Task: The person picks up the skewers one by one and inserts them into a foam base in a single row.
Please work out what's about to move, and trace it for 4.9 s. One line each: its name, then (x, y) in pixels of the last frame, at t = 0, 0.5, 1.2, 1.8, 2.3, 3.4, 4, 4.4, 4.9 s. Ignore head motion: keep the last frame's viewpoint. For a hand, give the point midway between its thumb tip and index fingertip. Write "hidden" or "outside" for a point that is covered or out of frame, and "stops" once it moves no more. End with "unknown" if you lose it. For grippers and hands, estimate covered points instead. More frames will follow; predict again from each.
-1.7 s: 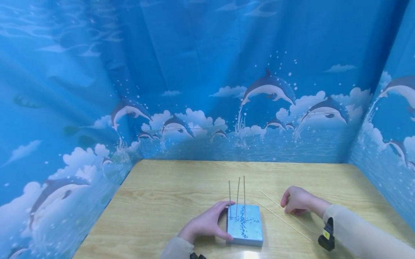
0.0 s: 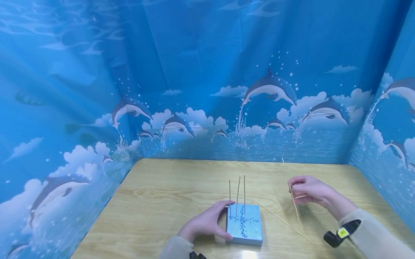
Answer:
thin wooden skewer: (291, 191) (289, 176) (274, 181) (261, 188) (256, 192) (252, 198) stops
right hand: (290, 191) (285, 182) (271, 188) (259, 194) (253, 197) (250, 205) (250, 206) (251, 203) (265, 195)

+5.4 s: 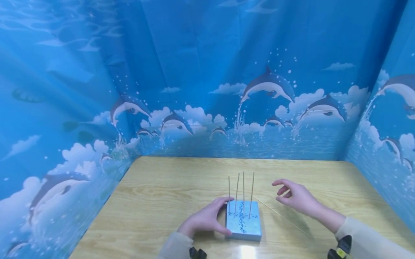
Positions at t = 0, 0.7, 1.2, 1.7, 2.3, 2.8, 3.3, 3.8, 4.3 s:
thin wooden skewer: (283, 217) (283, 217) (283, 217) (283, 217) (282, 215) (286, 214) (288, 204) (288, 173) (291, 168)
right hand: (274, 194) (276, 203) (275, 208) (275, 212) (277, 212) (278, 207) (279, 192) (285, 175) (289, 170)

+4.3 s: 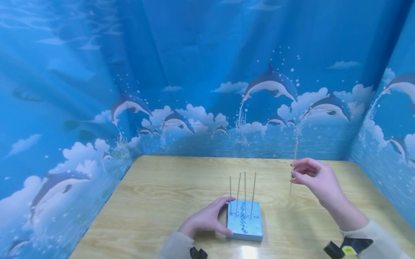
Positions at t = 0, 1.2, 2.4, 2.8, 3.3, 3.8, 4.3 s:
thin wooden skewer: (293, 168) (266, 191) (259, 194) (259, 194) (260, 195) (259, 195) hidden
right hand: (291, 170) (265, 194) (258, 197) stops

